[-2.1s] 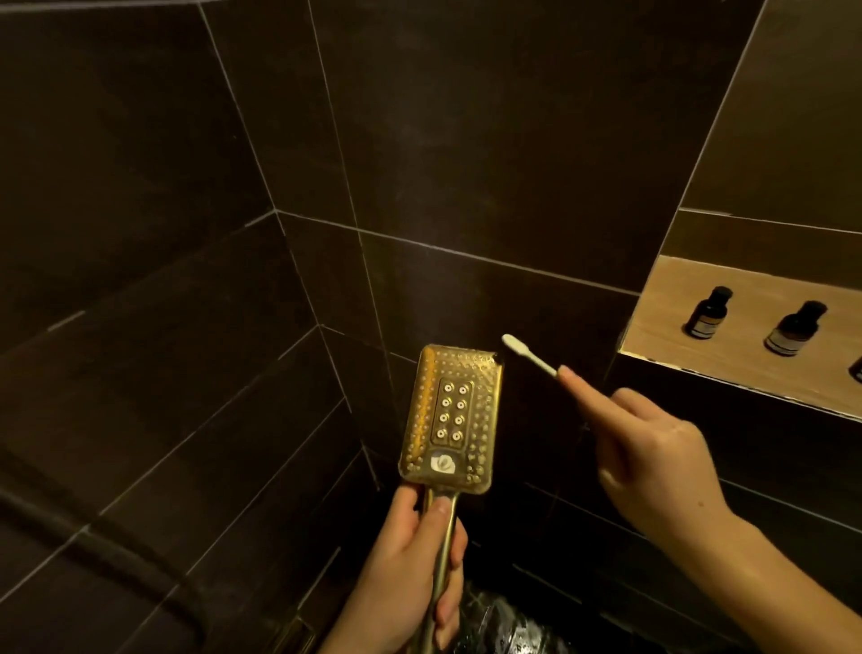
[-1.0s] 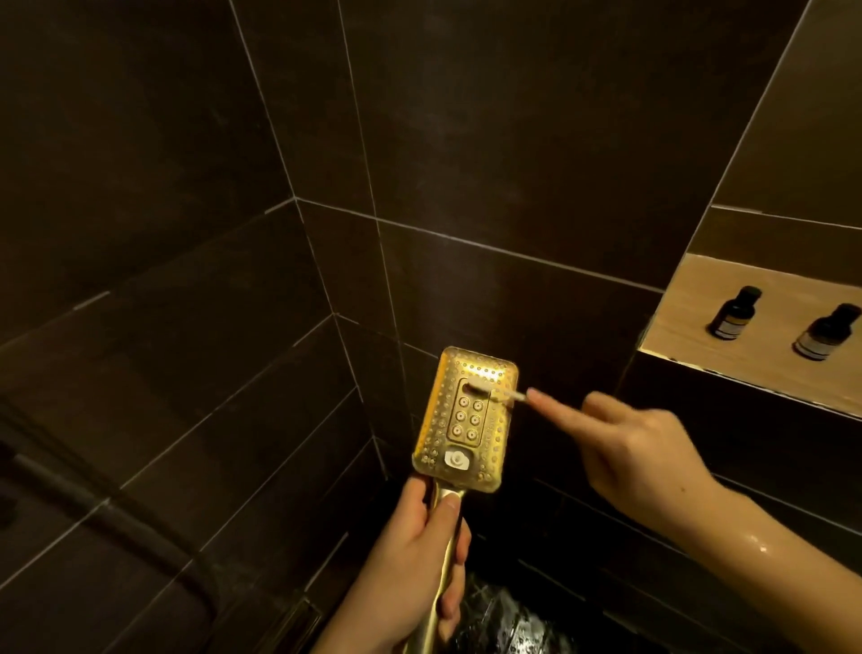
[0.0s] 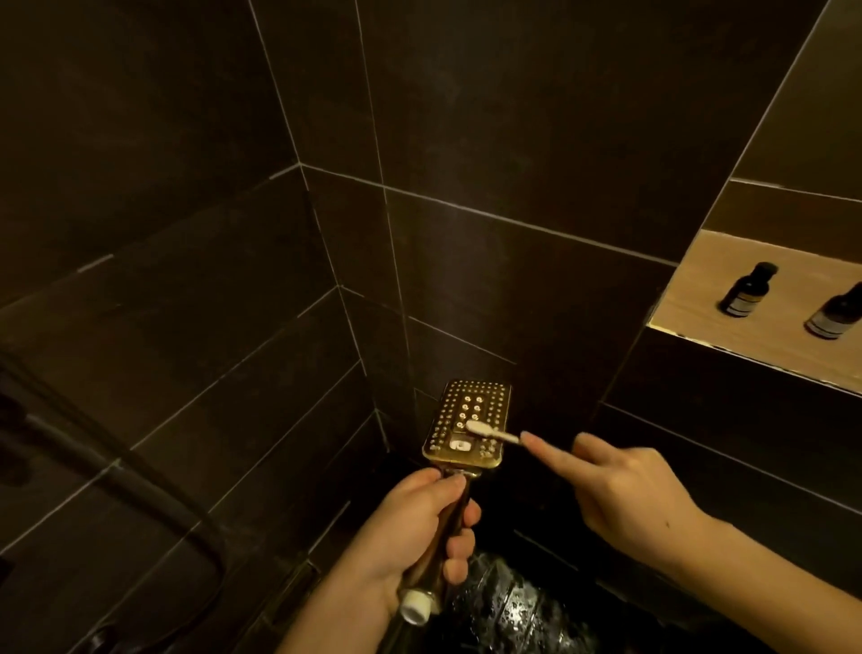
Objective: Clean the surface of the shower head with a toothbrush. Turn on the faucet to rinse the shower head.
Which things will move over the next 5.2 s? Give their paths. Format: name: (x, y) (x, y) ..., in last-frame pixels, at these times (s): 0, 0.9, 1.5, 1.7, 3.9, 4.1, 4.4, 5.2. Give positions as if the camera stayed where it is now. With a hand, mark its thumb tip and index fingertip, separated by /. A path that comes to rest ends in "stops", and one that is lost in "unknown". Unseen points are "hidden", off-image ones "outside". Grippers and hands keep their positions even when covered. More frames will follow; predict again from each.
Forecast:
gold handheld shower head: (461, 444) (500, 431) (643, 407) (640, 404) hidden hidden hidden outside
white toothbrush: (506, 437) (664, 370) (779, 347) (770, 347) hidden hidden hidden hidden
metal shower hose: (182, 502) (182, 502) (182, 502) (182, 502) (182, 502) (140, 456) (79, 390) outside
left hand: (467, 480)/(473, 482) (511, 471)/(517, 478) (652, 447)/(648, 465) (648, 444)/(645, 459) unknown
right hand: (561, 481)/(523, 427) (714, 431)/(683, 367) (815, 365)/(806, 350) (809, 358)/(793, 345) unknown

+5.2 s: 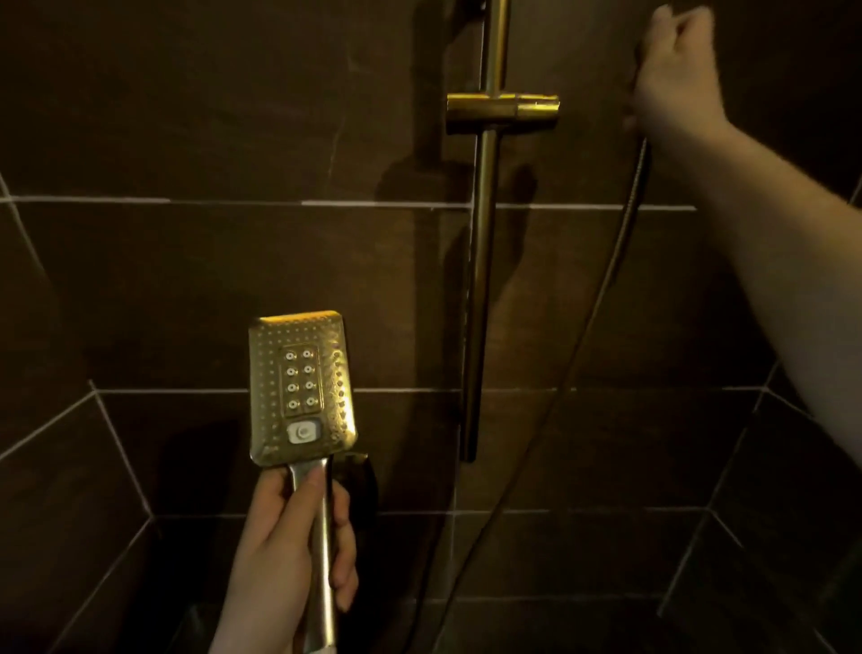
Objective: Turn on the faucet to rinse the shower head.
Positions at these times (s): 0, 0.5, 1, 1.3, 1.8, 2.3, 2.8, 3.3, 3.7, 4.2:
gold handheld shower head: (303, 429) (240, 545) (283, 521) (279, 522) (302, 511) (309, 509) (311, 506) outside outside outside
metal shower hose: (572, 364) outside outside outside outside outside outside outside outside outside
left hand: (318, 466)/(332, 462) (283, 574)/(270, 558) (313, 545)/(297, 533) (313, 531)/(307, 526) (332, 522)/(324, 514) (336, 520)/(333, 515) (339, 523)/(339, 515) outside outside outside
right hand: (659, 12)/(646, 35) (454, 523)/(454, 528) (412, 568)/(412, 571) (410, 557)/(409, 556) (437, 576)/(435, 576) (451, 630)/(451, 635) outside outside outside outside

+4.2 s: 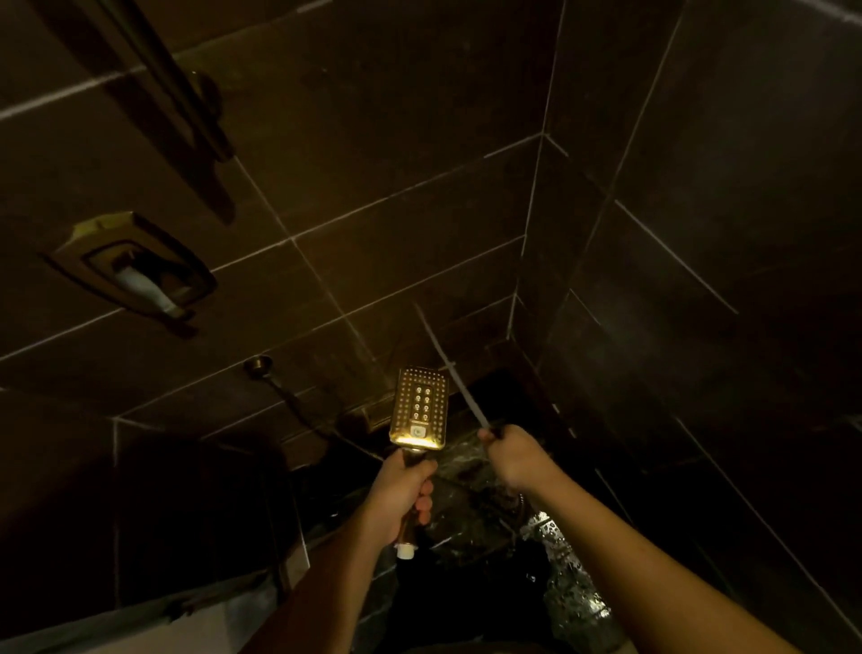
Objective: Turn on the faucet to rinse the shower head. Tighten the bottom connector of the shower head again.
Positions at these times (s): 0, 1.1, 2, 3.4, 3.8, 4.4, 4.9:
gold handheld shower head: (419, 430) (424, 415) (450, 371) (279, 353) (96, 355) (113, 320) (137, 327)
metal shower hose: (485, 502) (453, 511) (490, 462) (411, 452) (352, 459) (331, 446) (344, 422)
left hand: (434, 465)/(431, 465) (425, 448)/(431, 452) (445, 401)/(455, 407) (304, 378)/(291, 368) (150, 343)/(155, 345) (158, 296)/(145, 315) (171, 297)/(158, 325)
right hand: (482, 430)/(482, 442) (438, 427)/(427, 442) (463, 396)/(457, 409) (422, 364)/(422, 379) (384, 369)/(386, 386) (361, 366)/(353, 378) (364, 352)/(359, 362)

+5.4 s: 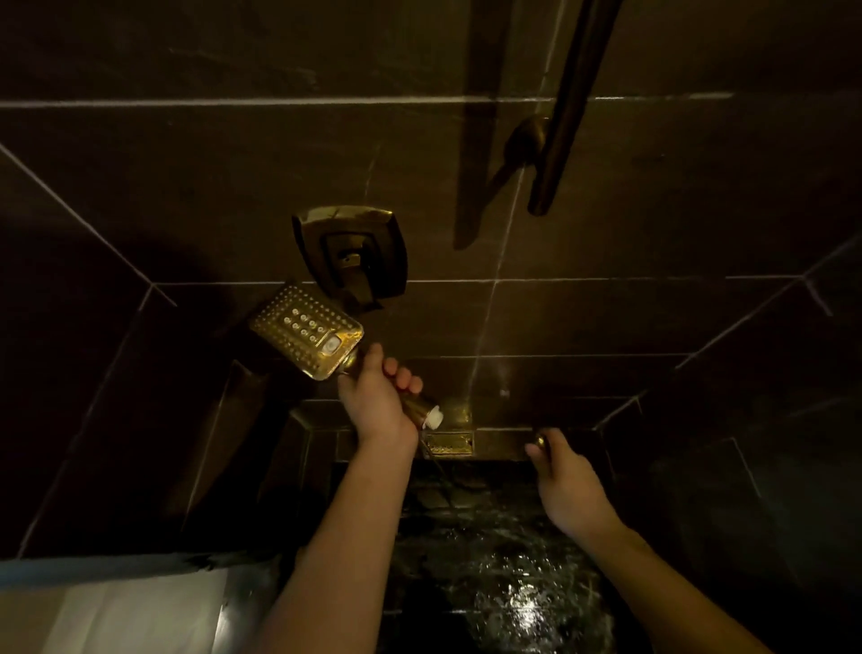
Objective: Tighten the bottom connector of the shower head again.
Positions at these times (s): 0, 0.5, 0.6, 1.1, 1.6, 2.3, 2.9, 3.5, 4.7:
gold handheld shower head: (330, 344) (393, 351) (402, 352) (449, 333) (488, 289) (527, 302) (544, 286) (598, 311) (605, 325)
metal shower hose: (444, 480) (503, 538) (519, 554) outside hidden hidden outside outside hidden
left hand: (383, 350)/(378, 349) (469, 347)/(463, 350) (483, 346)/(473, 347) (556, 342)/(539, 347) (584, 362)/(565, 341) (621, 330)/(556, 321) (641, 342)/(592, 336) (682, 346)/(617, 336) (682, 355)/(613, 348)
right hand: (530, 442)/(527, 447) (553, 483)/(556, 469) (565, 489)/(571, 474) (595, 517)/(587, 512) (603, 506)/(602, 502) (603, 491)/(606, 491) (614, 487)/(613, 490) (630, 493)/(622, 496) (650, 532)/(639, 547)

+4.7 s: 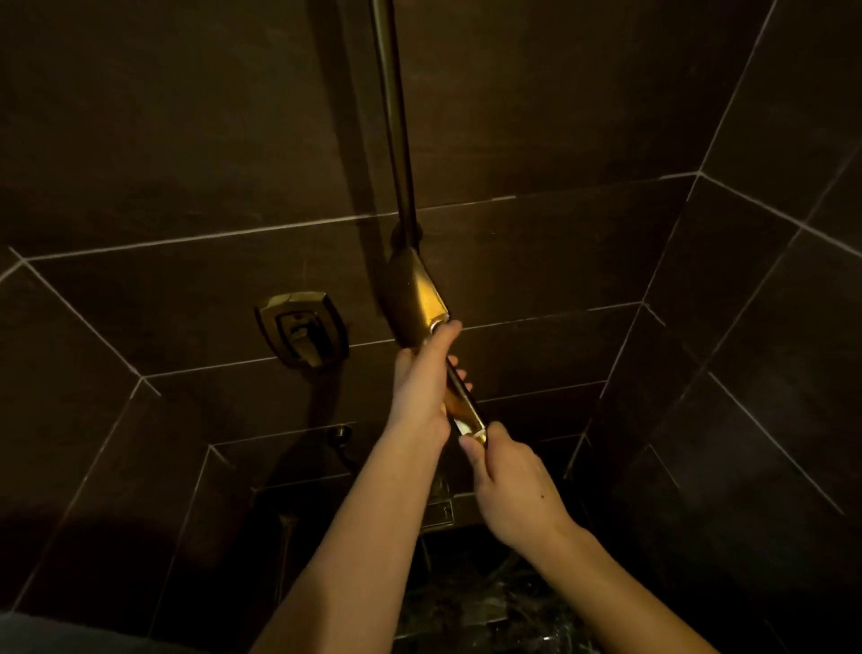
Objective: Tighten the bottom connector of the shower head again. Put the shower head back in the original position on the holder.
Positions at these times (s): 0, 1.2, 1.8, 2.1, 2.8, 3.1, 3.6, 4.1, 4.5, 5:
gold handheld shower head: (423, 321) (407, 333) (389, 322) (382, 334) (425, 235) (451, 62) outside outside outside outside
metal shower hose: hidden hidden hidden (477, 562) (469, 501) (450, 312) (430, 102) outside outside outside
left hand: (459, 327)/(440, 338) (452, 348)/(440, 351) (452, 334)/(445, 347) (452, 348)/(444, 353) (498, 265)/(486, 283) (519, 98)/(514, 78) outside outside outside outside
right hand: (463, 434)/(468, 453) (453, 449)/(463, 462) (451, 439)/(451, 465) (439, 467)/(451, 479) (438, 383)/(430, 392) (434, 181)/(447, 141) outside outside outside outside

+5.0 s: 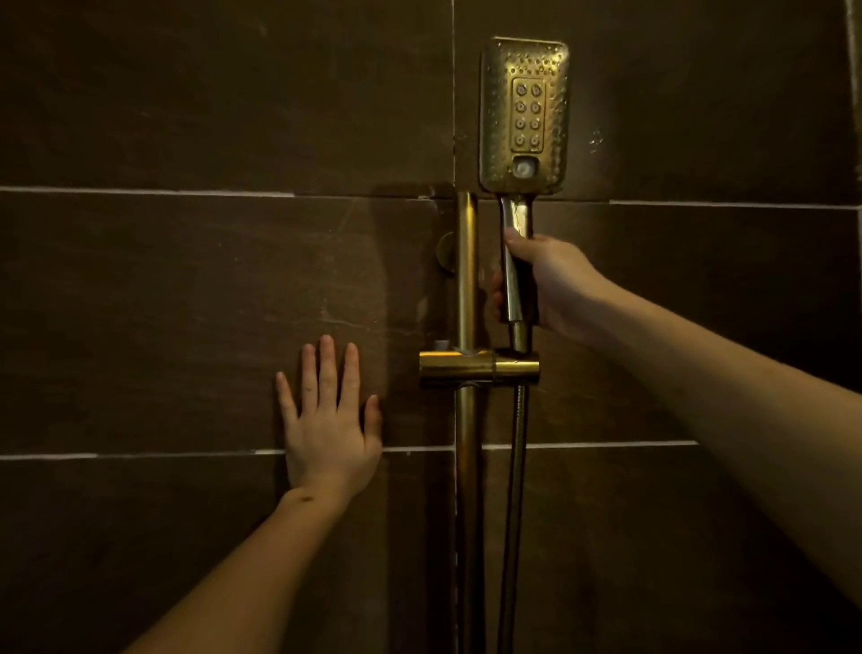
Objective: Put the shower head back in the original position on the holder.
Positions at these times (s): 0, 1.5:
gold handheld shower head: (524, 167) (540, 184)
metal shower hose: (513, 526) (519, 569)
right hand: (505, 235)/(489, 254) (540, 295)/(533, 308)

